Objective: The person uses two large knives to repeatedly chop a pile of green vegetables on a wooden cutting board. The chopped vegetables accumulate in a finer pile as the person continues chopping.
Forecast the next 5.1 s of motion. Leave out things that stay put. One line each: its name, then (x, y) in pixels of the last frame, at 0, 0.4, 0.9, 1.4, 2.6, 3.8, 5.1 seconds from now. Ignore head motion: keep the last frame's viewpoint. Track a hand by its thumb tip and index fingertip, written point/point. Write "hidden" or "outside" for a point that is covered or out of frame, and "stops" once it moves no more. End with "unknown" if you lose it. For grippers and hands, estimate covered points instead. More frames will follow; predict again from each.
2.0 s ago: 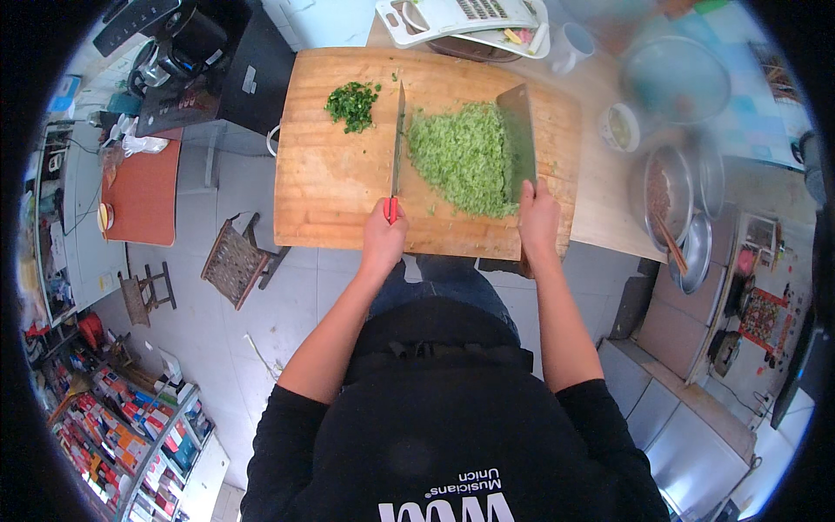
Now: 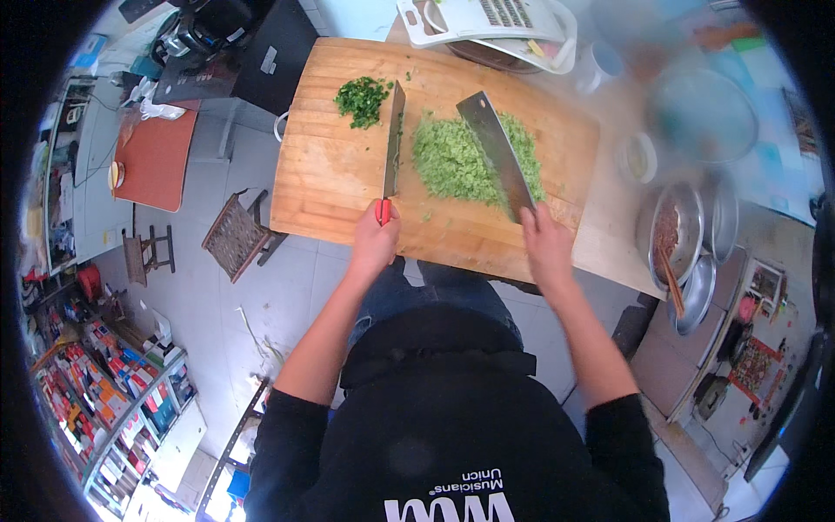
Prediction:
wooden-handled cleaver: (500, 159) (485, 157) (475, 160) (510, 152) (541, 163) (544, 172) (516, 159)
right hand: (522, 211)/(530, 214) (491, 195)/(498, 203) (476, 200)/(486, 204) (509, 196)/(513, 203) (542, 201)/(547, 208) (538, 208)/(542, 212) (522, 198)/(528, 203)

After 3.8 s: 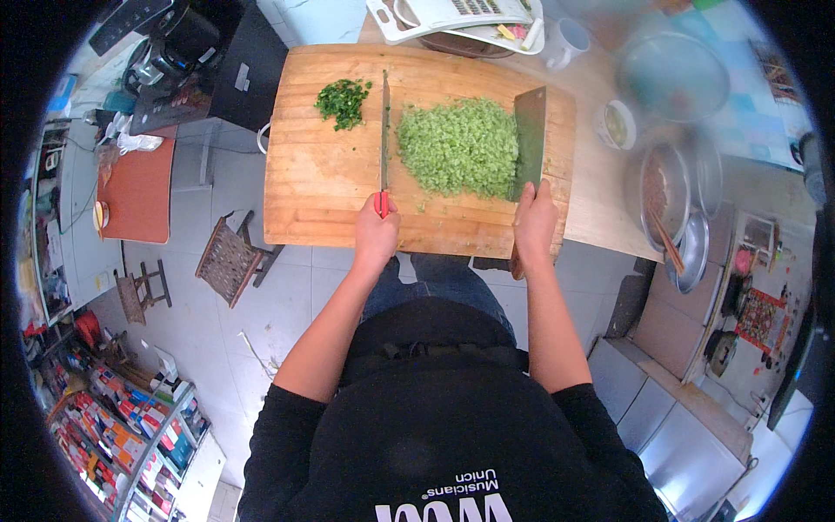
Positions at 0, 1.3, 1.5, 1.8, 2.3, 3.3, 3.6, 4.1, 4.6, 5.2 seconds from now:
red-handled cleaver: (385, 144) (384, 141) (385, 142) (383, 142) (361, 151) (452, 145) (460, 148) (446, 144) (444, 198) (455, 213)
wooden-handled cleaver: (528, 150) (500, 141) (507, 143) (513, 142) (530, 156) (481, 164) (489, 162) (487, 157) (501, 210) (493, 193)
left hand: (391, 215)/(391, 212) (394, 214)/(392, 211) (391, 212)/(390, 209) (396, 204)/(390, 209) (369, 204)/(370, 214) (466, 222)/(459, 223) (471, 233)/(464, 234) (452, 229)/(447, 231) (379, 219)/(384, 210) (392, 234)/(391, 225)
right hand: (528, 185)/(532, 189) (511, 178)/(517, 182) (514, 178)/(520, 182) (519, 181)/(527, 183) (545, 187)/(537, 199) (502, 242)/(493, 215) (497, 223)/(495, 201) (494, 220)/(490, 198) (565, 278)/(555, 244) (557, 247)/(542, 214)

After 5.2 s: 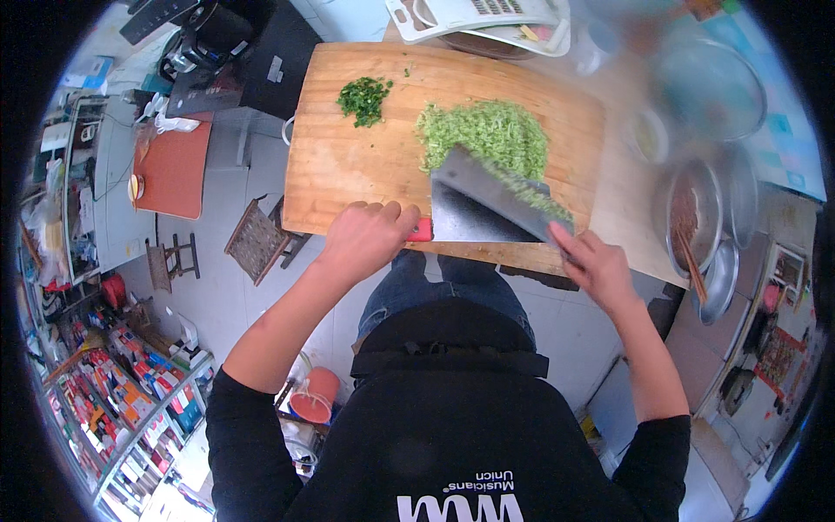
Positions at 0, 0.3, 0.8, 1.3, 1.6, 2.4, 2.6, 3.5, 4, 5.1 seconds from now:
red-handled cleaver: (463, 217) (459, 214) (449, 204) (438, 193) (541, 239) (545, 256) (532, 241) (532, 221) (449, 164) (554, 268)
wooden-handled cleaver: (506, 200) (555, 162) (545, 152) (534, 141) (537, 154) (542, 160) (539, 156) (557, 192) (579, 187) (522, 219)
left hand: (399, 232)/(398, 223) (395, 257)/(393, 250) (426, 244)/(420, 227) (441, 293)/(424, 267) (497, 321)/(479, 290) (502, 329)/(481, 302) (493, 316)/(472, 287) (491, 294)/(469, 272) (435, 257)/(423, 246) (503, 324)/(480, 297)
right hand: (568, 261)/(553, 226) (584, 222)/(581, 201) (456, 144)/(460, 153) (579, 176)/(556, 189) (590, 196)/(564, 212) (603, 212)/(571, 223) (592, 207)/(561, 234) (607, 234)/(580, 264) (589, 274)/(602, 224) (597, 278)/(584, 269)

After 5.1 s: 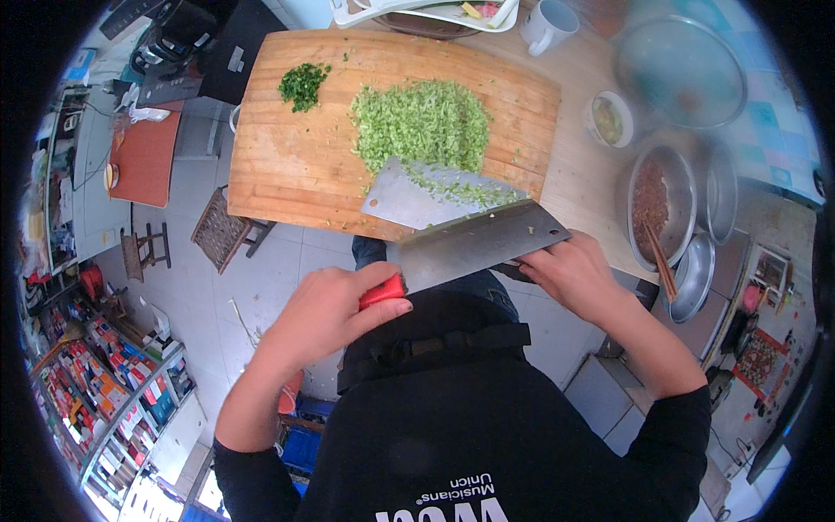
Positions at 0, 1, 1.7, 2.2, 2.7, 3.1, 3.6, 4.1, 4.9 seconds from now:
red-handled cleaver: (472, 249) (432, 209) (412, 177) (436, 210) (402, 171) (351, 142) (388, 152) (390, 167) (301, 130)
wooden-handled cleaver: (446, 198) (463, 200) (500, 189) (487, 152) (496, 185) (525, 180) (516, 171) (411, 196) (407, 141)
left hand: (408, 308)/(390, 279) (378, 264)/(358, 247) (345, 244)/(330, 223) (389, 287)/(367, 255) (351, 233)/(335, 222) (315, 203)/(322, 226) (348, 214)/(327, 211) (338, 220)/(318, 199) (290, 184)/(295, 206)
right hand: (534, 264)/(518, 254) (539, 266)/(523, 235) (563, 267)/(551, 229) (553, 243)/(545, 204) (558, 263)/(547, 228) (571, 272)/(580, 236) (518, 264)/(539, 239) (464, 290)/(459, 258) (413, 218)/(422, 198)

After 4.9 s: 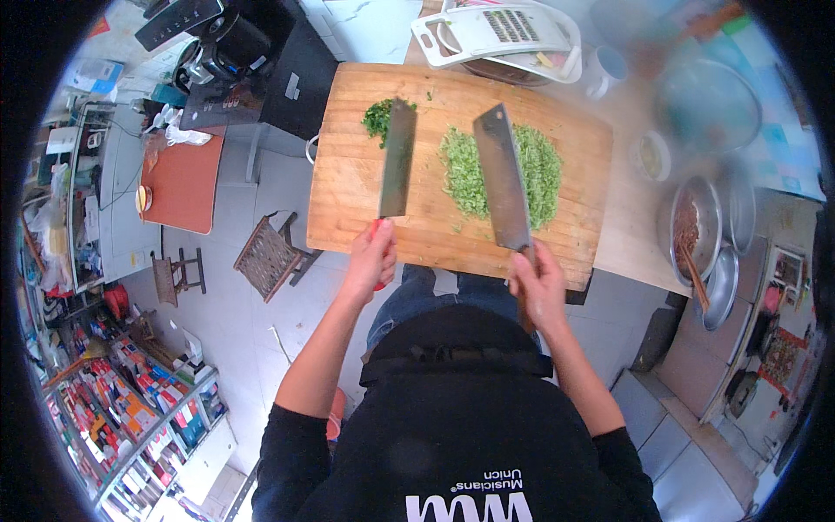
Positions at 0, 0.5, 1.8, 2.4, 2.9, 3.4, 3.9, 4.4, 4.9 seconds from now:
red-handled cleaver: (395, 167) (433, 166) (446, 166) stops
wooden-handled cleaver: (504, 185) (477, 174) (515, 173) (528, 177) (537, 179) (550, 185) (553, 177) (526, 167) (534, 170)
left hand: (387, 220)/(389, 241) (426, 210)/(425, 232) (443, 210)/(442, 233) stops
right hand: (514, 255)/(515, 237) (472, 236)/(482, 218) (525, 220)/(513, 214) (536, 222)/(524, 215) (545, 228)/(532, 223) (556, 237)/(546, 226) (551, 229)/(539, 220) (530, 208)/(511, 213) (540, 221)/(526, 218)

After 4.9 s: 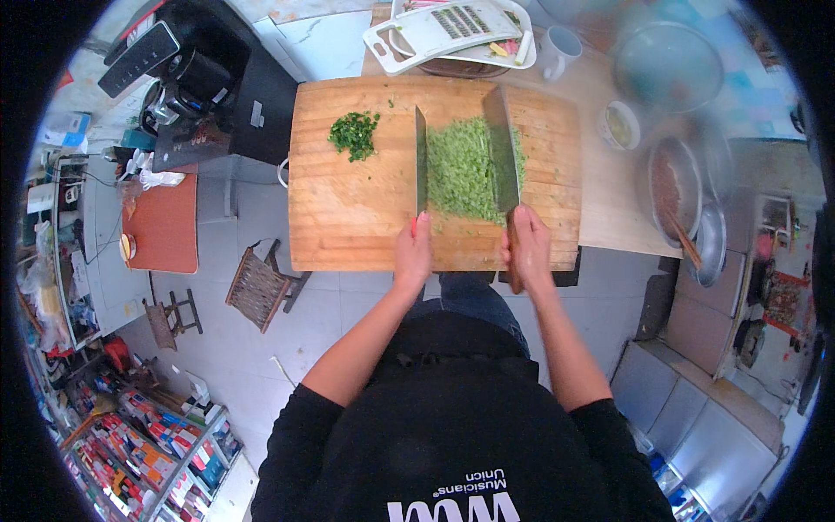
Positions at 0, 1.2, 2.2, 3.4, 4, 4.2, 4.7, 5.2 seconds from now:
red-handled cleaver: (420, 168) (405, 189) (406, 186) stops
wooden-handled cleaver: (504, 159) (509, 144) (511, 148) (494, 156) (484, 159) (486, 157) (499, 147) (506, 150)
left hand: (421, 213)/(422, 236) (416, 230)/(428, 260) (416, 223)/(426, 254) stops
right hand: (517, 208)/(504, 208) (560, 175)/(546, 170) (559, 176)/(544, 174) (539, 191)/(525, 188) (531, 196)/(518, 198) (530, 192)/(517, 189) (545, 184)/(533, 190) (551, 182)/(537, 185)

